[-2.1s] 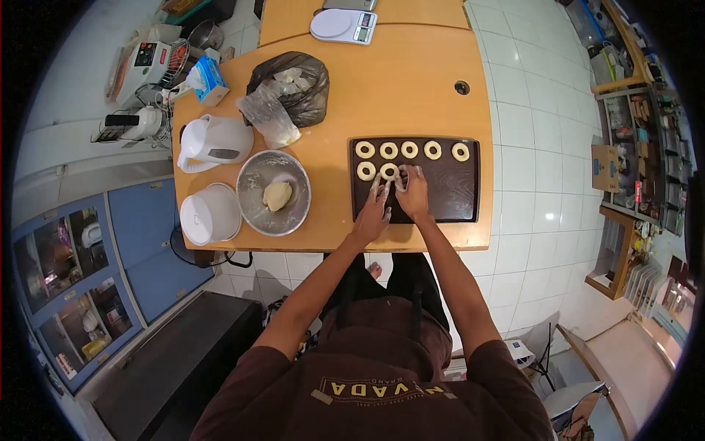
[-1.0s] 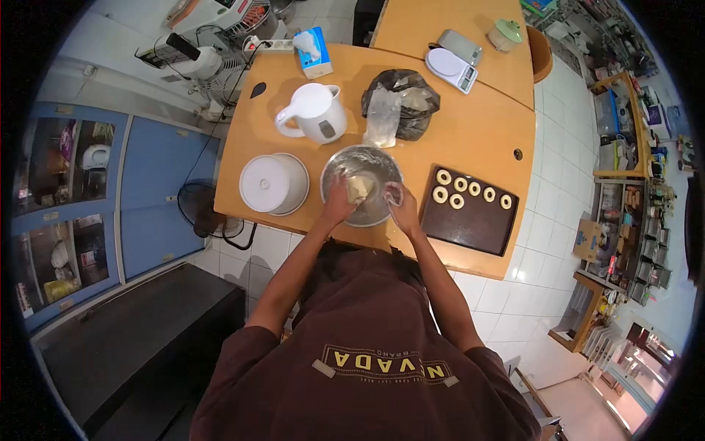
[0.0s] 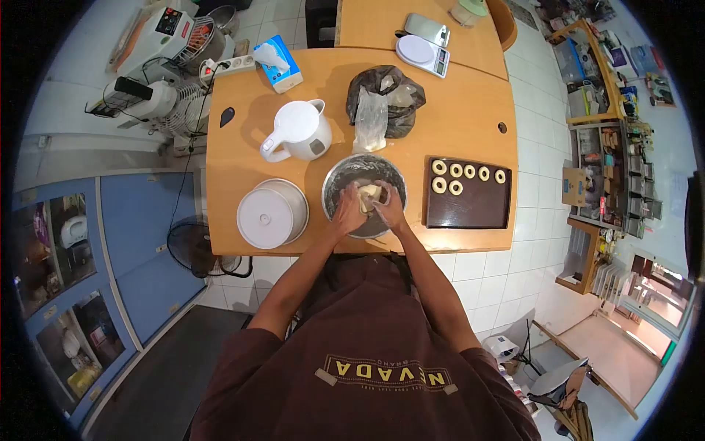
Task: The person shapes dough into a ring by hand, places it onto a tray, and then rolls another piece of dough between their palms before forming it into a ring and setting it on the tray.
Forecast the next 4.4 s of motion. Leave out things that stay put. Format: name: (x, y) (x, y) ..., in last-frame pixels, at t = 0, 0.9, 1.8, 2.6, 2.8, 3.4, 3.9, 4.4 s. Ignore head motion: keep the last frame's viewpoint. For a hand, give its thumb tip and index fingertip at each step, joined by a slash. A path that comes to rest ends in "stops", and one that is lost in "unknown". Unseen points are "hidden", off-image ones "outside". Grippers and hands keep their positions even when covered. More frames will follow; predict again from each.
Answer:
large dough lump: (369, 196) (379, 201) (367, 218) (379, 225) (373, 218) (377, 220) (377, 233) (372, 226)
left hand: (369, 212)/(355, 181) (365, 184)/(375, 179) (378, 208)/(378, 196) (390, 246)/(383, 204) (384, 233)/(376, 191) (377, 231)/(373, 209) (373, 247)/(369, 223) (365, 231)/(365, 215)
right hand: (366, 200)/(375, 181) (381, 203)/(393, 181) (388, 207)/(399, 203) (383, 212)/(401, 208) (382, 209)/(393, 199) (394, 208)/(398, 199) (392, 248)/(391, 216) (378, 237)/(382, 223)

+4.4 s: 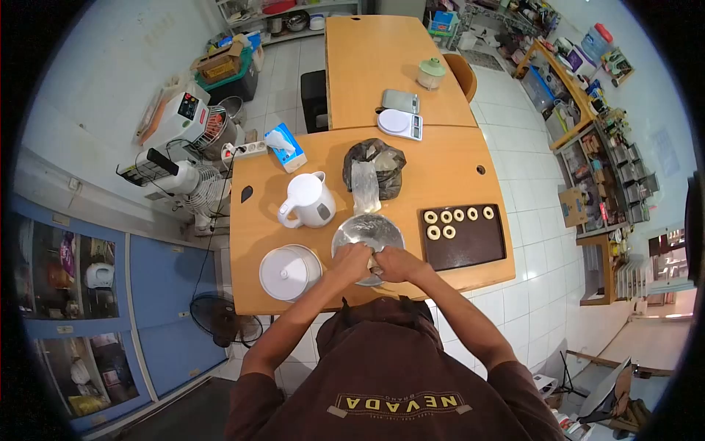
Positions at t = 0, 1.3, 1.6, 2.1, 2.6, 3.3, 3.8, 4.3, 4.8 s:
small dough ball: hidden hidden hidden (373, 247) (381, 212) (445, 243) (517, 240) (582, 235) (594, 236)
left hand: (368, 270)/(367, 258) (373, 262)/(379, 243) (370, 256)/(378, 240) (372, 256)/(371, 239) (373, 264)/(377, 242) (430, 202)/(452, 200) (516, 209)/(522, 187) (578, 220)/(566, 174) (596, 215)/(577, 168)
right hand: (379, 274)/(382, 263) (372, 260)/(377, 261) (372, 259)/(377, 256) (367, 251)/(370, 245) (370, 218)/(373, 198) (448, 250)/(449, 229) (551, 228)/(540, 195) (595, 230)/(576, 193) (606, 225)/(589, 186)

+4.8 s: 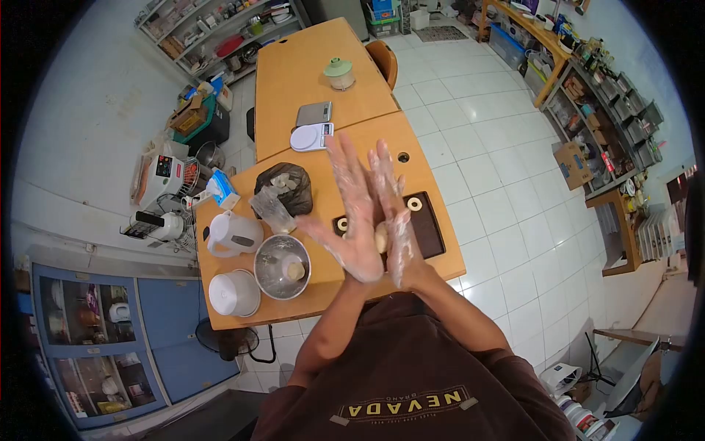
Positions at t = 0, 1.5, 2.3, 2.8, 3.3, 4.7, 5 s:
small dough ball: (381, 238) (378, 255) (360, 257) (366, 249) hidden hidden (370, 262)
left hand: (295, 219)/(333, 141) (307, 283)/(331, 166) (284, 246)/(312, 165) (295, 267)/(333, 174) (326, 236)/(330, 174) (283, 211)/(320, 180) (325, 251)/(345, 176)
right hand: (406, 213)/(377, 153) (404, 222)/(368, 150) (377, 245)/(349, 181) (385, 214)/(359, 159) (376, 232)/(348, 172) (363, 260)/(340, 208) (391, 245)/(361, 184)

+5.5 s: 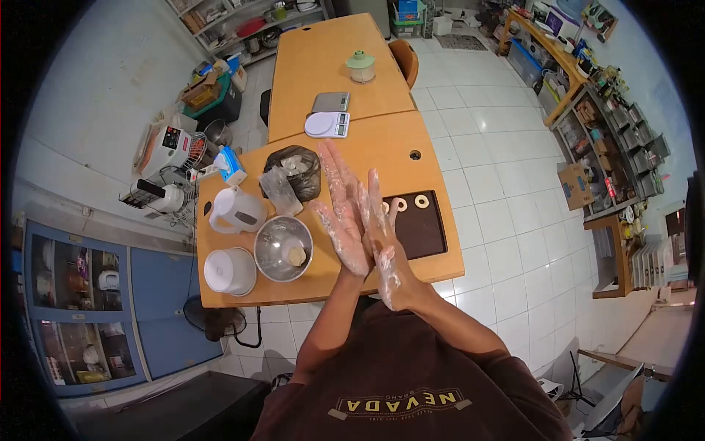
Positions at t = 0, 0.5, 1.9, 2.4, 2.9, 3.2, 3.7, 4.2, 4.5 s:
small dough ball: (384, 237) (372, 237) (387, 220) (384, 219) (380, 218) (378, 218) hidden hidden hidden
left hand: (287, 212)/(323, 148) (299, 238)/(338, 154) (333, 225)/(357, 151) (354, 202)/(358, 156) (315, 198)/(343, 154) (318, 208)/(352, 146) (325, 205)/(353, 143) (362, 212)/(370, 163) (308, 180)/(329, 138)
right hand: (385, 250)/(361, 193) (392, 218)/(360, 158) (398, 197)/(372, 146) (381, 210)/(370, 157) (360, 236)/(354, 179) (384, 203)/(368, 151) (385, 198)/(376, 150) (389, 203)/(386, 148) (369, 226)/(365, 169)

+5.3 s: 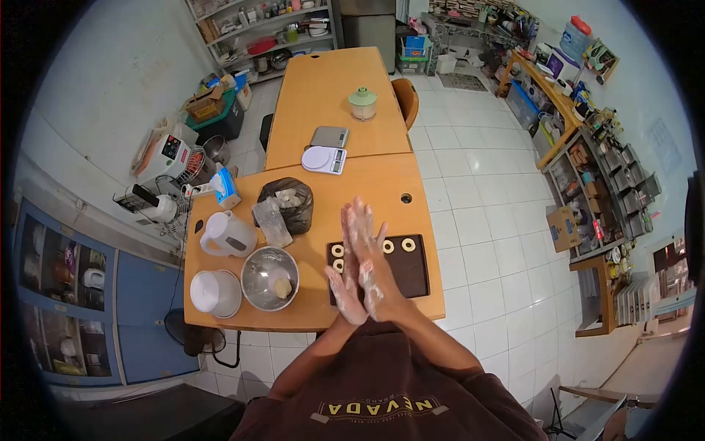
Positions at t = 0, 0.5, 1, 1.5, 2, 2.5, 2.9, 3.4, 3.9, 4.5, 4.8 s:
small dough ball: hidden hidden (370, 273) (348, 275) (358, 275) (363, 274) (366, 273) (362, 270) (357, 267) (370, 274) (386, 282)
left hand: (323, 269)/(341, 208) (318, 268)/(339, 215) (328, 248)/(350, 202) (287, 221)/(317, 187) (321, 258)/(330, 190) (336, 244)/(349, 210) (347, 238)/(366, 220) (311, 233)/(345, 209) (294, 246)/(333, 197) (318, 233)/(345, 201) (344, 257)/(371, 219)
right hand: (359, 266)/(346, 216) (351, 275)/(341, 222) (403, 262)/(368, 211) (363, 292)/(350, 238) (365, 259)/(357, 209) (374, 290)/(365, 233) (382, 260)/(374, 208) (344, 277)/(337, 233) (366, 258)/(353, 212) unknown

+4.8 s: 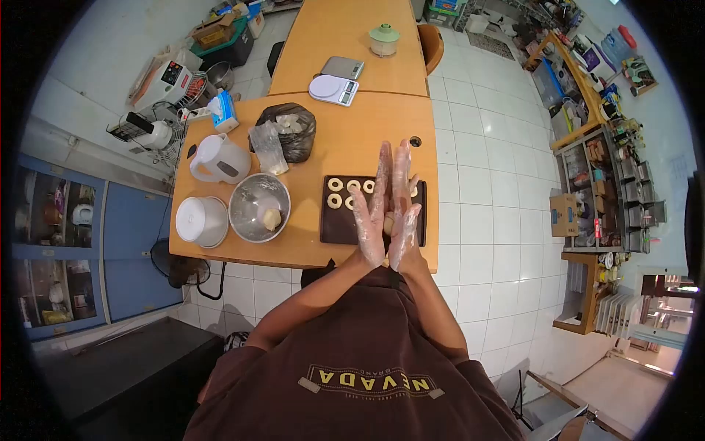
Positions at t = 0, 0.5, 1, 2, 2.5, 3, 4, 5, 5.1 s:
small dough ball: (389, 224) (395, 239) (394, 238) (377, 216) (396, 207) (386, 200) (384, 199) (396, 224) (390, 225)
left hand: (345, 187)/(381, 150) (344, 207)/(391, 165) (372, 201)/(399, 148) (345, 168)/(387, 153) (380, 204)/(393, 195) (375, 204)/(382, 187) (382, 210)/(384, 184) (394, 229)/(400, 213) (389, 231)/(391, 213)

